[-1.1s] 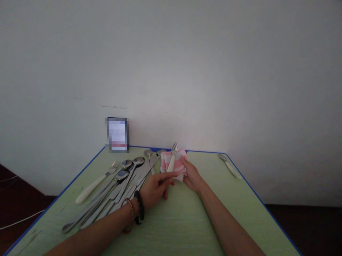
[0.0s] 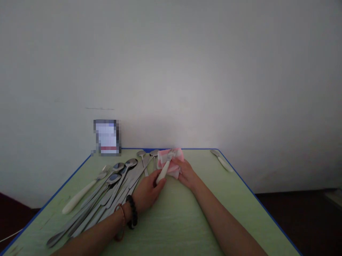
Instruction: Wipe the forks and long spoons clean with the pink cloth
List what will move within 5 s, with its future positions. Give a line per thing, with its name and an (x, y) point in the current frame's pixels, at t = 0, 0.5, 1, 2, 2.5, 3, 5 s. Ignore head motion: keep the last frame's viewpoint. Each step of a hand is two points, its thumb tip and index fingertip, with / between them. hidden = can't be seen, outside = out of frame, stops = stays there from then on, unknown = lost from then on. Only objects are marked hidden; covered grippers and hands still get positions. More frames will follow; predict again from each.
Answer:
white-handled fork: (165, 169) (168, 171) (176, 176) (218, 170) (218, 162) (218, 159) (221, 161)
pink and white cloth: (170, 161) (182, 156) (184, 163) (184, 163) (184, 163) (184, 163) (174, 154)
left hand: (166, 179)/(167, 174) (168, 180)/(167, 184) (174, 193)/(173, 185) (172, 200)/(175, 203) (172, 201)/(175, 202) (172, 200)/(175, 202) (111, 166)/(110, 161)
right hand: (171, 158)/(168, 156) (185, 149)/(182, 152) (172, 177)/(173, 181) (217, 175)/(215, 166) (221, 170)/(215, 162) (222, 168)/(218, 158) (174, 162)/(173, 156)

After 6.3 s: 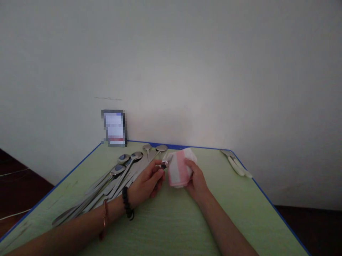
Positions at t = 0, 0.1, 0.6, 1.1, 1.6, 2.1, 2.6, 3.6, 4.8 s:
white-handled fork: (161, 166) (161, 166) (165, 170) (167, 172) (171, 170) (170, 172) (170, 171) (169, 179) (168, 180)
pink and white cloth: (181, 168) (180, 166) (179, 162) (180, 161) (186, 156) (180, 161) (181, 161) (177, 164) (178, 168)
left hand: (165, 169)/(166, 167) (164, 169)/(165, 165) (168, 175)/(167, 165) (169, 177)/(163, 174) (170, 177)/(170, 181) (172, 182)/(171, 184) (172, 182)/(172, 185) (174, 187)/(168, 197) (172, 186)/(171, 196)
right hand: (184, 159)/(180, 159) (182, 159)/(179, 157) (181, 160)/(176, 157) (176, 161)/(178, 156) (185, 157)/(187, 155) (185, 156)/(183, 163) (184, 163)/(185, 161) (177, 165)/(175, 164) (176, 164)/(174, 161)

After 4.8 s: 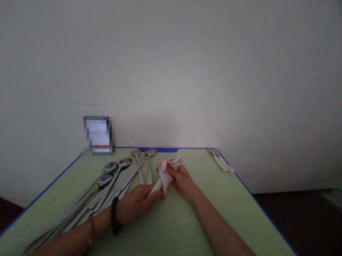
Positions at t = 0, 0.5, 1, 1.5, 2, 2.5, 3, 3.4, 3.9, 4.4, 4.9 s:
right hand: (166, 167)/(163, 164) (167, 171)/(164, 164) (167, 161)/(163, 163) (166, 166)/(163, 161) (166, 164)/(163, 163) (168, 159)/(161, 164) (166, 169)/(163, 164) (166, 163)/(162, 165) (174, 157)/(168, 168) (178, 154)/(166, 160) (166, 165)/(165, 163)

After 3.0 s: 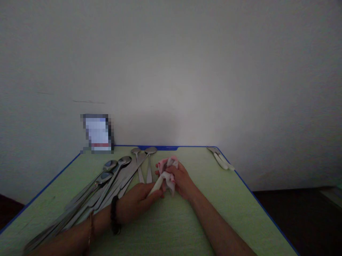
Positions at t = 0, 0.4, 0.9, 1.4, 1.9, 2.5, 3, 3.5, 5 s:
white-handled fork: (159, 182) (160, 181) (160, 180) (160, 179) (159, 180) (160, 178) (158, 173) (160, 172) (164, 168)
pink and white cloth: (167, 172) (167, 170) (169, 169) (171, 169) (166, 169) (165, 168) (169, 167) (172, 165) (172, 164)
left hand: (162, 190)/(161, 199) (163, 191)/(161, 200) (164, 192)/(161, 200) (163, 188)/(162, 195) (162, 191)/(162, 195) (165, 187)/(162, 192) (159, 171)/(157, 176) (157, 171)/(155, 172) (161, 181)/(163, 176)
right hand: (166, 168)/(163, 162) (166, 161)/(162, 163) (174, 155)/(168, 166) (178, 152)/(166, 159) (166, 163)/(165, 161) (167, 161)/(166, 161) (178, 153)/(170, 158) (184, 151)/(168, 156) (179, 152)/(170, 158)

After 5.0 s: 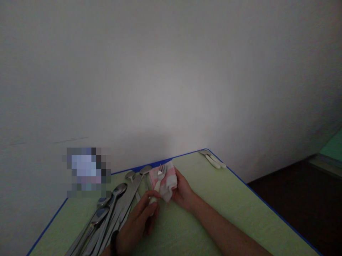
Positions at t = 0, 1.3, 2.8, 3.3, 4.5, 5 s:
white-handled fork: (158, 186) (159, 191) (158, 194) (155, 190) (158, 193) (154, 189)
left hand: (157, 200)/(159, 194) (159, 205)/(161, 203) (160, 210)/(163, 210) (156, 202)/(159, 201) (160, 207)/(163, 205) (156, 200)/(159, 198)
right hand: (170, 165)/(162, 173) (170, 172)/(168, 175) (168, 166)/(155, 176) (175, 162)/(158, 170) (165, 175)/(165, 176) (165, 184)/(161, 176)

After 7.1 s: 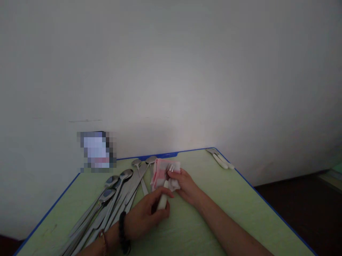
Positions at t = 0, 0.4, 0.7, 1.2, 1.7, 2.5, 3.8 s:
left hand: (171, 211)/(172, 200) (173, 211)/(177, 196) (173, 213)/(176, 200) (173, 221)/(176, 204) (174, 217)/(175, 203) (173, 209)/(174, 203) (173, 211)/(174, 204)

